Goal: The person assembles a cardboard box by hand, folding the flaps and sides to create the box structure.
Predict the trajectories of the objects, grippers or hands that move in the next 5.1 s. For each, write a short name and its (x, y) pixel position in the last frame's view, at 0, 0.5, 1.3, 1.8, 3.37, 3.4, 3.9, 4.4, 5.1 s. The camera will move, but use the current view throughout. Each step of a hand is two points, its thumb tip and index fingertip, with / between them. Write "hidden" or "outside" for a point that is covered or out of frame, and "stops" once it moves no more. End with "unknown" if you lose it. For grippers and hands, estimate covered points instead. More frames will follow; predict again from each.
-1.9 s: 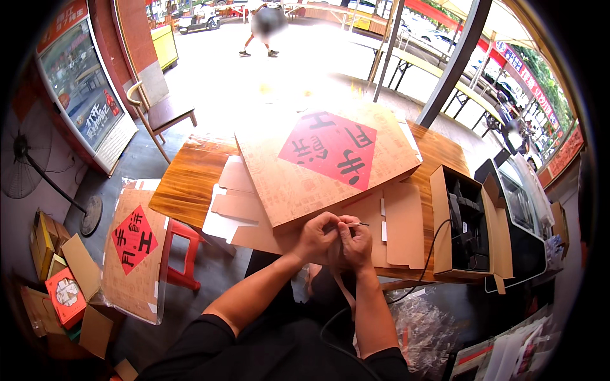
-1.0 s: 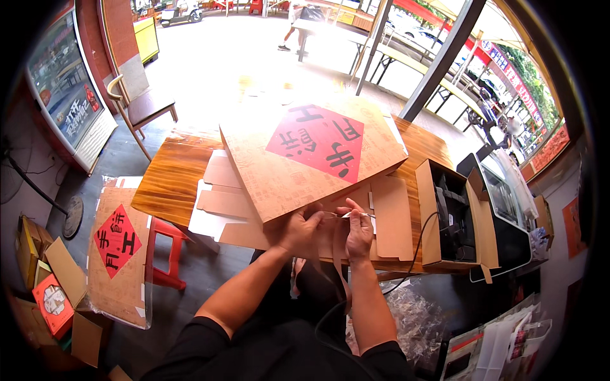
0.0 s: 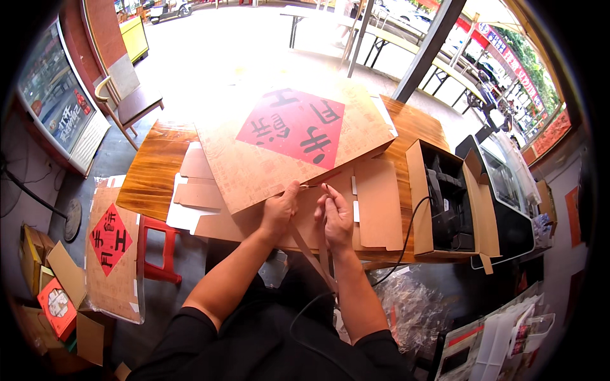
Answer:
beige ribbon handle: (324, 252) (342, 243) (351, 241) (352, 245) (347, 251) (347, 251) (340, 243) (333, 235) (322, 239)
beige ribbon handle: (307, 251) (305, 253) (305, 250) (307, 252) (299, 258) (299, 257) (292, 250) (298, 248) (299, 249)
left hand: (292, 184)/(296, 192) (290, 188)/(294, 196) (294, 192)/(297, 197) (295, 192)/(298, 197) (289, 191)/(291, 193) (289, 190)/(290, 192) (288, 190)/(291, 193) (284, 185)/(292, 190) (269, 187)/(279, 188)
right hand: (327, 199)/(322, 186) (316, 175)/(317, 172) (303, 180)/(305, 177) (300, 182)/(300, 179) (298, 184)/(299, 183) (297, 184)/(298, 182) (297, 182)/(297, 180) (295, 181)/(294, 178) (289, 184)/(286, 179)

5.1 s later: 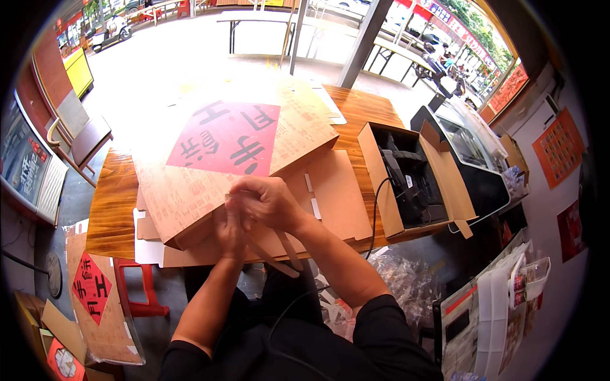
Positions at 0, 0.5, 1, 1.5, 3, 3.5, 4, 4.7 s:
brown paper gift bag with red label: (229, 150) (214, 153) (218, 148) (224, 155) (226, 156) stops
beige ribbon handle: (286, 245) (260, 188) (268, 183) (240, 191) (275, 198) (277, 200) (257, 204) (250, 209)
beige ribbon handle: (267, 259) (267, 257) (266, 258) (269, 272) (304, 257) (295, 259) stops
left hand: (223, 203)/(233, 202) (203, 208)/(216, 204) (204, 209)/(220, 204) (270, 212)/(270, 211) (277, 194)/(289, 210) (282, 202)/(289, 212) (285, 205)/(291, 212) (283, 206)/(291, 223)
right hand: (239, 198)/(235, 193) (297, 175)/(292, 152) (320, 157)/(319, 152) (286, 231)/(288, 227) (349, 197)/(348, 193) (348, 176)/(341, 173) (299, 193)/(297, 190) (286, 194)/(284, 192)

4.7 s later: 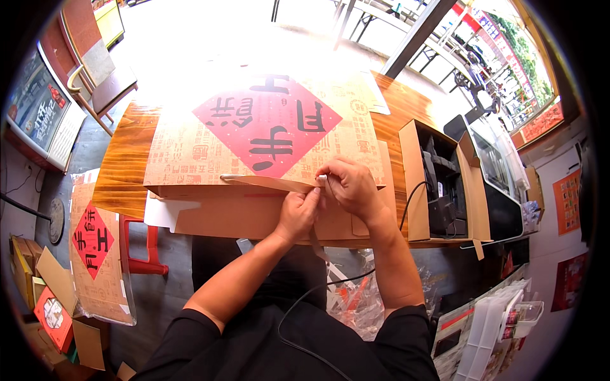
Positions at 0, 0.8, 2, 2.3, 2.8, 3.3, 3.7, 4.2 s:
left hand: (316, 187)/(321, 206) (313, 189)/(319, 199) (318, 190)/(325, 199) (317, 191)/(325, 190) (315, 194)/(323, 189) (311, 193)/(319, 188) (313, 197)/(321, 189) (312, 201)/(322, 201)
right hand: (324, 176)/(323, 173) (323, 179)/(322, 176) (333, 190)/(327, 184) (332, 190)/(327, 184) (329, 191)/(324, 184) (330, 188)/(326, 182) (336, 187)/(330, 180) (339, 186)/(335, 182)

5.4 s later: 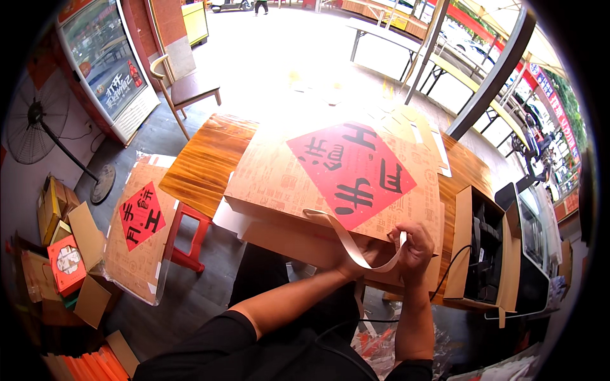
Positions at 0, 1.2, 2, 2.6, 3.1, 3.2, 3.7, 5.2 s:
brown paper gift bag with red label: (344, 175) (349, 174) (365, 178) (363, 180) (352, 178) stops
beige ribbon handle: (355, 253) (350, 258) (332, 248) (331, 244) (347, 253) (350, 252) (350, 252) (352, 244)
beige ribbon handle: (359, 297) (366, 302) (363, 290) (360, 284) (363, 303) (363, 297) (363, 295) (358, 303)
left hand: (385, 244)/(388, 234) (372, 253)/(378, 240) (366, 236)/(377, 229) (362, 236)/(374, 232) (366, 242)/(375, 233) (373, 245)/(379, 232) (375, 248)/(380, 234) (366, 235)/(378, 236)
right hand: (399, 233)/(398, 228) (394, 240)/(395, 238) (390, 235)/(387, 232) (384, 229)/(385, 227) (392, 229)/(393, 226) (392, 229)/(394, 227) (391, 229)/(392, 228) (403, 225)/(403, 220)

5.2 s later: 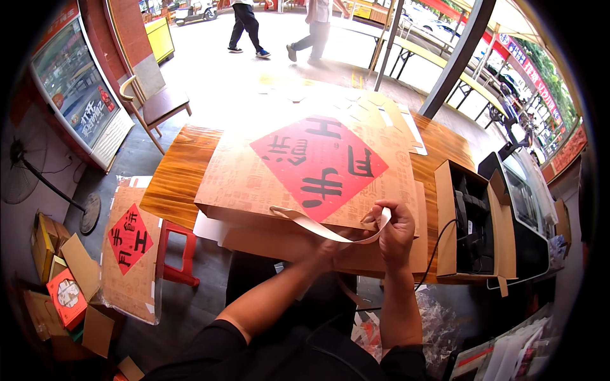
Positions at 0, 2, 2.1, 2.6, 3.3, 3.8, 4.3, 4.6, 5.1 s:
brown paper gift bag with red label: (315, 168) (316, 175) (316, 175) (319, 179) (321, 177) (260, 87) (302, 165) (300, 172) (306, 179)
beige ribbon handle: (332, 235) (357, 208) (358, 200) (339, 199) (339, 199) hidden hidden hidden hidden
beige ribbon handle: (350, 293) (348, 280) (350, 280) (355, 263) (367, 260) (363, 262) (371, 268) (365, 267) (362, 234)
left hand: (345, 224)/(359, 223) (346, 229)/(353, 228) (346, 229)/(352, 229) (357, 282)/(358, 266) (372, 224)/(388, 204) (242, 22)/(241, 9) (226, 161)/(238, 151) (231, 195)/(244, 185) (266, 232)/(276, 228)
right hand: (379, 208)/(378, 203) (400, 216)/(404, 206) (401, 219)/(405, 209) (337, 282)/(338, 268) (351, 258)/(348, 252) (349, 259)/(345, 252) (369, 271)/(347, 266) (362, 273)/(352, 261) (365, 240)/(360, 225)

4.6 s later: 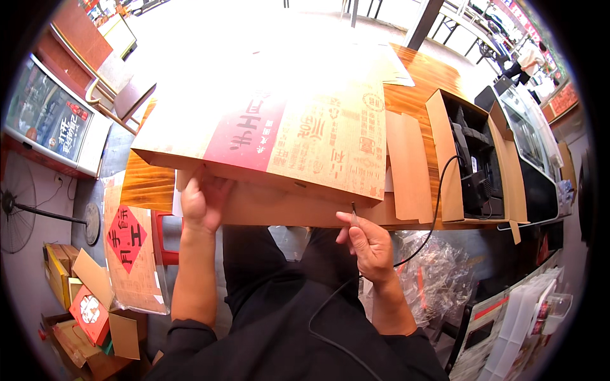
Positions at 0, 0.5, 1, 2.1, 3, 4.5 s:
brown paper gift bag with red label: (272, 124) (263, 130) stops
beige ribbon handle: (355, 221) (341, 183) (307, 177) (371, 182) (371, 178) (372, 189)
left hand: (197, 165)/(210, 151) (236, 198)/(249, 191) (286, 185)/(294, 173) (291, 191)/(297, 178) (291, 190)/(297, 179) (284, 194)/(286, 183)
right hand: (352, 229)/(339, 215) (346, 190)/(336, 172) (309, 184)/(306, 169) (301, 176)/(301, 174) (301, 179)/(301, 178) (300, 196)/(293, 185)

